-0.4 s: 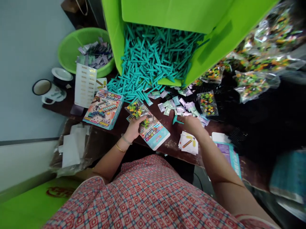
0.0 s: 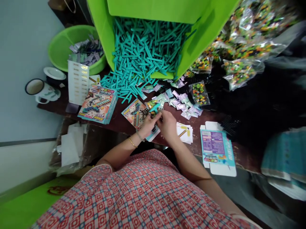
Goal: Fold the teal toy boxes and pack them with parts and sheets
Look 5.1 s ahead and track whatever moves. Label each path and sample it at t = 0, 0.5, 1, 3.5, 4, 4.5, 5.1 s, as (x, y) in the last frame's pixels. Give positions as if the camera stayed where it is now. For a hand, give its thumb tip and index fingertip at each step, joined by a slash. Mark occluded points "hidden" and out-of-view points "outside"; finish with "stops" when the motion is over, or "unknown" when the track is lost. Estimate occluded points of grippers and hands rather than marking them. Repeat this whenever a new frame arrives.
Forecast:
teal toy box: (139, 118) (139, 118) (143, 118) (144, 112) hidden hidden (147, 123)
bag of colorful parts: (153, 106) (168, 130) (218, 128) hidden hidden hidden hidden
black plastic toy piece: (147, 113) (162, 129) (181, 131) hidden hidden hidden hidden
teal plastic sticks: (155, 109) (167, 135) (199, 133) hidden hidden hidden hidden
left hand: (161, 112)/(159, 113) (169, 139)/(163, 136) (139, 123)/(143, 123) (131, 117)/(136, 103) unknown
right hand: (159, 116)/(158, 114) (163, 142)/(157, 125) (197, 139)/(196, 115) (285, 181)/(291, 184) (277, 170)/(273, 170) (224, 137)/(221, 124) (156, 116)/(149, 110)

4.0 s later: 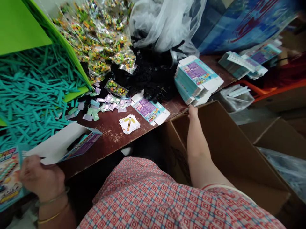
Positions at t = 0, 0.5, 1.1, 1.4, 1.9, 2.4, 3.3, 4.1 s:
teal toy box: hidden hidden (73, 151) (67, 157) (74, 151) (43, 163) outside outside
teal toy box: (150, 109) (150, 109) (150, 109) (150, 109) (150, 109) (149, 112) (149, 113) (113, 122)
large brown cardboard carton: (225, 153) (190, 155) stops
right hand: (187, 104)/(187, 105) (133, 113)/(130, 105) (73, 140)/(62, 141) (71, 155)/(59, 156) (78, 149)/(65, 151) (131, 119)/(133, 110) (150, 115)/(158, 108) (121, 135)/(128, 116)

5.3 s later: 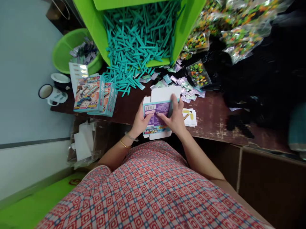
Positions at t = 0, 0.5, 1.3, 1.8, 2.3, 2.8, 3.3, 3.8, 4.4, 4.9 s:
teal toy box: (159, 114) (153, 117) (144, 129) (144, 130) (154, 103) (151, 112) (156, 107) (147, 108) (144, 107) (148, 109)
white instruction sheet: (189, 117) (189, 117) (189, 117) (189, 117) (189, 117) (186, 115) (205, 116) hidden hidden hidden
small sachet: hidden hidden hidden hidden hidden hidden hidden (179, 100) (161, 129) hidden
left hand: (154, 113)/(149, 99) (151, 108)/(136, 93) (134, 115)/(139, 108) (135, 118)/(136, 118) (115, 106)/(117, 98) (169, 124)/(167, 109) (154, 113)/(157, 107) (134, 113)/(143, 106) (132, 109)/(141, 107) (159, 127)/(159, 119)
right hand: (157, 113)/(169, 95) (159, 106)/(169, 89) (143, 115)/(140, 114) (147, 121)/(141, 116) (141, 115)/(140, 97) (189, 124)/(185, 119) (202, 117)/(195, 116) (171, 100)/(171, 97) (165, 130)/(159, 129) (200, 71)/(201, 73)

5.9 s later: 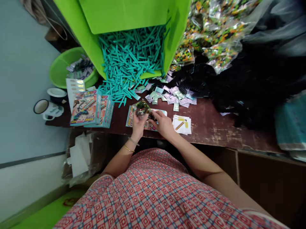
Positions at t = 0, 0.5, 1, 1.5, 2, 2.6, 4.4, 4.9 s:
teal toy box: (145, 119) (145, 119) (145, 119) (144, 117) (142, 121) (146, 116) (144, 143) (116, 120)
bag of colorful parts: (142, 109) (122, 111) (143, 108) (193, 98) (138, 112) hidden hidden hidden
black plastic toy piece: (152, 116) (130, 116) (144, 112) (192, 103) hidden hidden hidden hidden
teal plastic sticks: hidden (140, 87) (144, 113) (194, 98) (139, 114) hidden hidden hidden
left hand: (147, 114)/(142, 108) (129, 112)/(125, 111) (146, 113)/(138, 101) (158, 127)/(160, 119) (128, 101)/(130, 107) (129, 112)/(131, 105) (142, 146)/(138, 136) unknown
right hand: (149, 118)/(148, 110) (138, 90)/(136, 89) (140, 113)/(138, 105) (193, 94)/(196, 91) (135, 118)/(130, 109) (160, 104)/(148, 96) (149, 136)/(143, 132) (204, 102)/(207, 91)

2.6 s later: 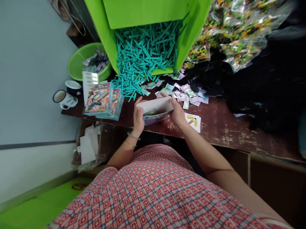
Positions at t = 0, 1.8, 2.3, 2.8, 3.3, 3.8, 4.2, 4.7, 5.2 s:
teal toy box: (155, 110) (152, 136) (127, 112) (101, 87) stops
left hand: (141, 104)/(142, 98) (149, 139)/(146, 130) unknown
right hand: (172, 96)/(160, 89) (157, 130)/(151, 126) (218, 98)/(223, 88) (282, 114)/(292, 107) outside outside unknown

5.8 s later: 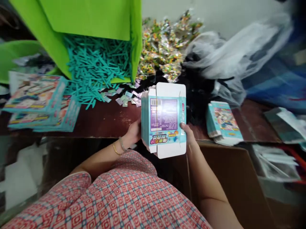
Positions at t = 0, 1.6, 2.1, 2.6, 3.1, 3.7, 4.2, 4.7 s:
teal toy box: (167, 120) hidden (189, 117) (187, 114) (186, 112) (175, 121) (184, 111) (138, 108)
stack of flat teal boxes: (163, 121) hidden (182, 120) (185, 117) (184, 116) (174, 126) (180, 116) (181, 116)
left hand: (146, 116)/(149, 120) (37, 159)/(39, 155) (95, 135)/(100, 133) (116, 125)/(119, 125) (159, 127)/(160, 124) (169, 138)/(168, 134) unknown

